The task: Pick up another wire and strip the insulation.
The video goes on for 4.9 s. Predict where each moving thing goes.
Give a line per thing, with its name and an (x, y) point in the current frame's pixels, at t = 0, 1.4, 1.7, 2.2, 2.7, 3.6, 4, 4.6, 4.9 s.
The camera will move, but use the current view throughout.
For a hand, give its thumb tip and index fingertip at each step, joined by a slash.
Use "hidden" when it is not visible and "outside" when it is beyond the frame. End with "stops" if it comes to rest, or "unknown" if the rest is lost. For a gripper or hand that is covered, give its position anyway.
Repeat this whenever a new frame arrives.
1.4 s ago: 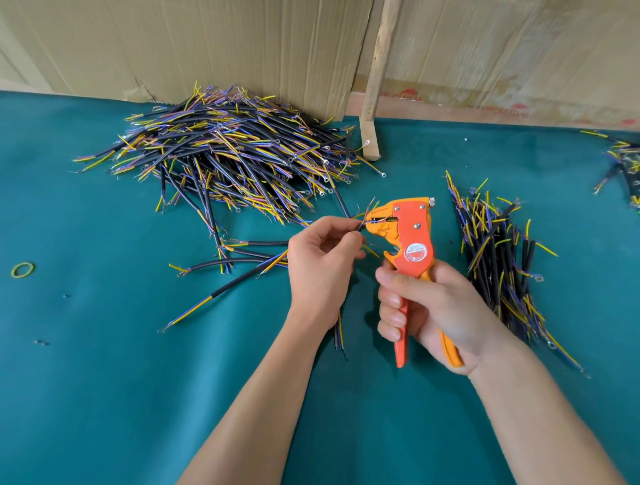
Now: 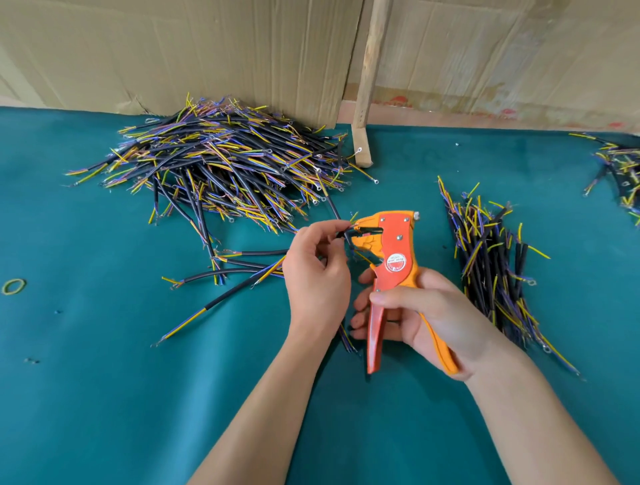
orange wire stripper: (394, 262) (405, 258) (401, 261) (403, 260) (406, 259) (419, 250) (473, 234) (462, 243) (484, 238)
black cable with yellow and purple wires: (332, 280) (332, 277) (331, 277) (330, 278) (330, 277) (334, 276) (351, 297) (438, 264) (450, 268)
left hand: (332, 244)/(349, 228) (341, 247)/(359, 229) (338, 246)/(358, 230) (343, 249)/(334, 225) (344, 249)/(334, 226) (344, 246)/(341, 228) (365, 252)/(364, 243) (353, 203)/(368, 196) (344, 232)/(345, 224)
right hand: (370, 301)/(356, 284) (371, 283)/(365, 277) (372, 285)/(364, 283) (376, 279)/(364, 281) (378, 273)/(364, 279) (382, 266)/(364, 266) (454, 245)/(412, 230) (435, 249)/(421, 230) (440, 258)/(453, 234)

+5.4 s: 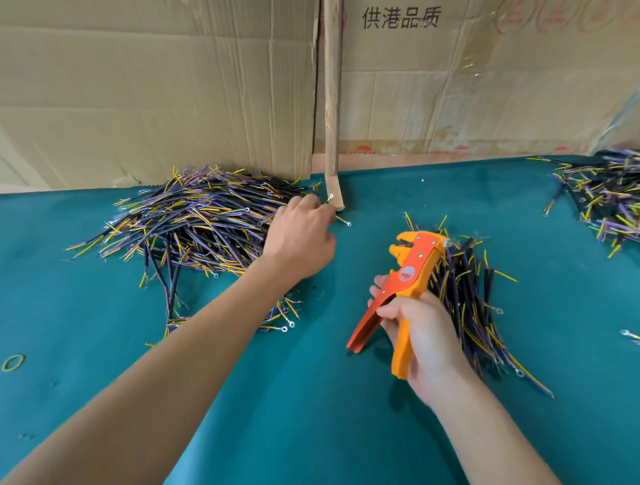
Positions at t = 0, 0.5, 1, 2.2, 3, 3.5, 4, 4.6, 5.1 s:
orange wire stripper: (408, 277) (414, 277) (429, 276) (410, 278) (424, 272) (427, 269) (429, 270) (435, 269) (436, 267)
black cable with yellow and purple wires: hidden hidden (356, 306) (335, 326) (334, 331) (340, 332) (341, 324) stops
left hand: (327, 232)/(327, 217) (328, 215)/(341, 210) (346, 341)/(369, 340) (344, 286)/(344, 284) (357, 286)/(355, 278) (363, 283)/(363, 282) (369, 278)/(370, 281) (360, 274)/(363, 273) (359, 283)/(370, 278)
right hand: (378, 313)/(376, 284) (388, 313)/(384, 283) (415, 311)/(398, 275) (398, 314)/(379, 282) (410, 308)/(391, 273) (412, 308)/(395, 268) (414, 306)/(397, 269) (418, 307)/(399, 265) (420, 305)/(399, 261)

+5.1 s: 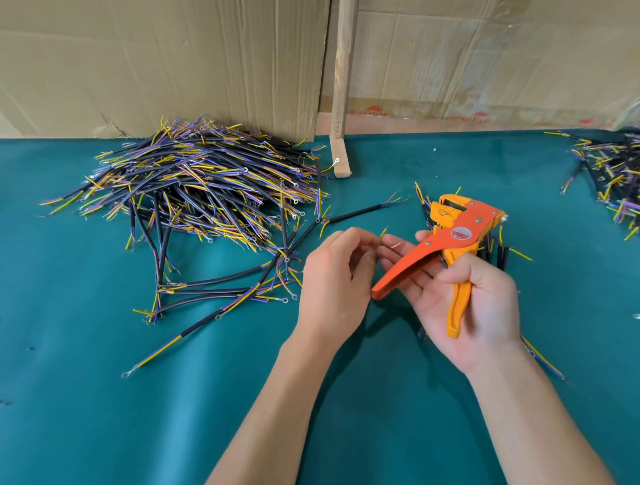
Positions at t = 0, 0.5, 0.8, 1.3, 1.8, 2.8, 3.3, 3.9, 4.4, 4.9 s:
orange wire stripper: (458, 240) (469, 240) (476, 237) (455, 239) (455, 240) (404, 263) stops
black cable with yellow and purple wires: (342, 295) (343, 293) (339, 293) (333, 300) (334, 304) (309, 284) (308, 275) stops
left hand: (367, 254)/(380, 249) (367, 261)/(389, 242) (376, 256)/(376, 247) (367, 246)/(387, 227) (360, 259)/(375, 246) (338, 242)/(345, 228) (336, 243)/(342, 229) stops
right hand: (439, 280)/(415, 232) (446, 280)/(423, 234) (451, 278)/(430, 233) (441, 286)/(410, 239) (440, 287)/(408, 240) (380, 298)/(358, 282) (376, 296)/(356, 285) (375, 294)/(356, 285) stops

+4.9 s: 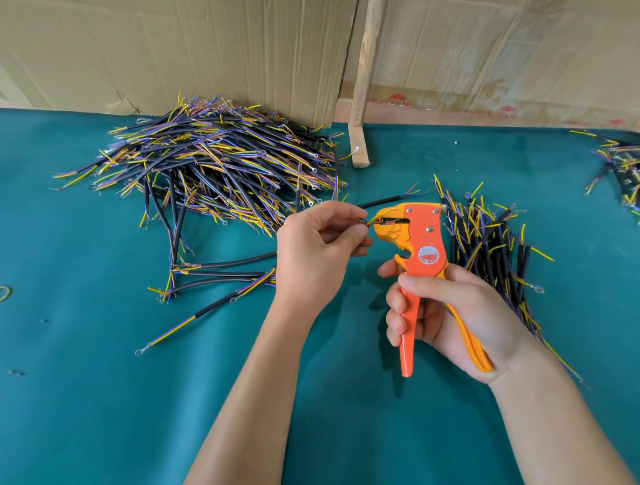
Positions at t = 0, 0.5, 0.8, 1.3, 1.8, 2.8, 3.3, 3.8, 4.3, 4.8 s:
orange wire stripper: (426, 257) (425, 257) (426, 258) (427, 258) (446, 246) (422, 256) (429, 254) stops
right hand: (395, 282)/(375, 275) (394, 281)/(375, 275) (394, 279)/(377, 276) (386, 283)/(384, 278) (409, 266)/(389, 251) (391, 294)/(369, 274) (395, 287)/(376, 271) (398, 289)/(374, 274) (395, 279)/(379, 277) (393, 280)/(382, 282)

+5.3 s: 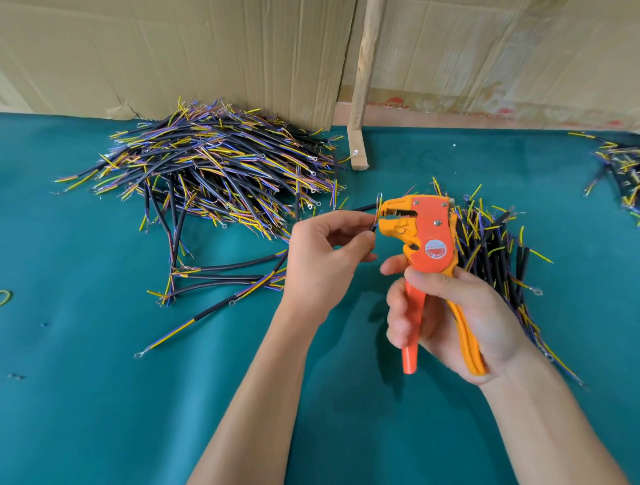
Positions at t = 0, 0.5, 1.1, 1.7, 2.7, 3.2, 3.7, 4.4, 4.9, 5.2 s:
orange wire stripper: (433, 252) (479, 244) (479, 243) (482, 240) (455, 249) (489, 242) (499, 241) (475, 241) (445, 251) (416, 265)
black cable with yellow and purple wires: (335, 265) (347, 275) (343, 274) (334, 275) (430, 269) hidden hidden hidden hidden hidden
black cable with yellow and purple wires: (364, 208) (364, 208) (364, 208) (364, 208) (368, 195) (391, 268) (381, 279) (359, 281) (346, 279) (340, 281)
left hand: (364, 237)/(374, 222) (393, 258)/(398, 256) (384, 257)/(393, 258) (363, 256)/(372, 248) (382, 183)/(381, 183) (385, 274)/(393, 242) (377, 281)/(400, 252) (380, 261)/(396, 250) (361, 243)/(367, 240) (351, 242)/(361, 240)
right hand: (400, 278)/(380, 272) (444, 259)/(432, 245) (440, 261)/(429, 248) (450, 261)/(430, 245) (407, 265)/(411, 252) (444, 261)/(440, 247) (459, 260)/(451, 237) (439, 263)/(436, 242) (417, 275)/(392, 265) (386, 297)/(368, 292)

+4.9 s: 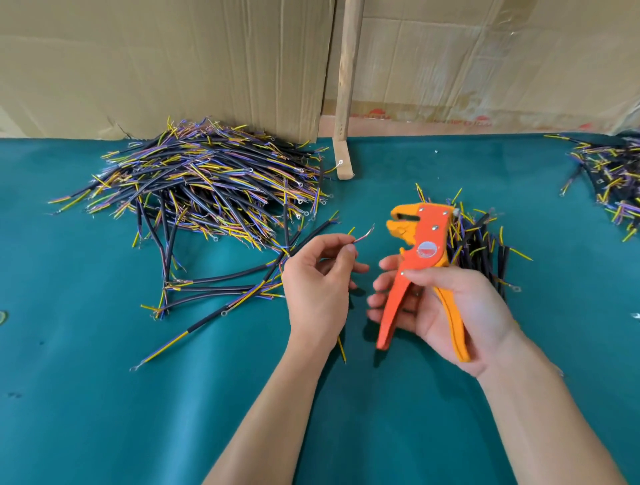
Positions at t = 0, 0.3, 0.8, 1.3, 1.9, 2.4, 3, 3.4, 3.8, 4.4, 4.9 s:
orange wire stripper: (425, 254) (398, 268) (397, 269) (395, 270) (394, 270) (396, 269) (399, 263) (414, 257) (454, 248) (443, 252) (438, 253)
black cable with yellow and purple wires: (333, 285) (328, 287) (326, 286) (326, 287) (326, 286) (326, 286) (328, 288) (329, 287) (340, 296) stops
left hand: (348, 250)/(353, 246) (338, 249)/(347, 246) (339, 248)/(347, 245) (339, 250)/(347, 245) (338, 249)/(346, 244) (338, 249)/(346, 244) (341, 252)/(336, 238) (341, 255)/(348, 245) (364, 264)/(376, 259) (368, 268)/(380, 260) (358, 264)/(367, 254)
right hand: (399, 278)/(376, 269) (370, 301)/(354, 296) (366, 295)/(358, 295) (365, 297)/(357, 297) (364, 297)/(359, 298) (362, 297)/(362, 300) (351, 296)/(374, 292) (373, 292)/(370, 275) (420, 268)/(412, 251) (413, 272)/(403, 261) (409, 277)/(397, 267)

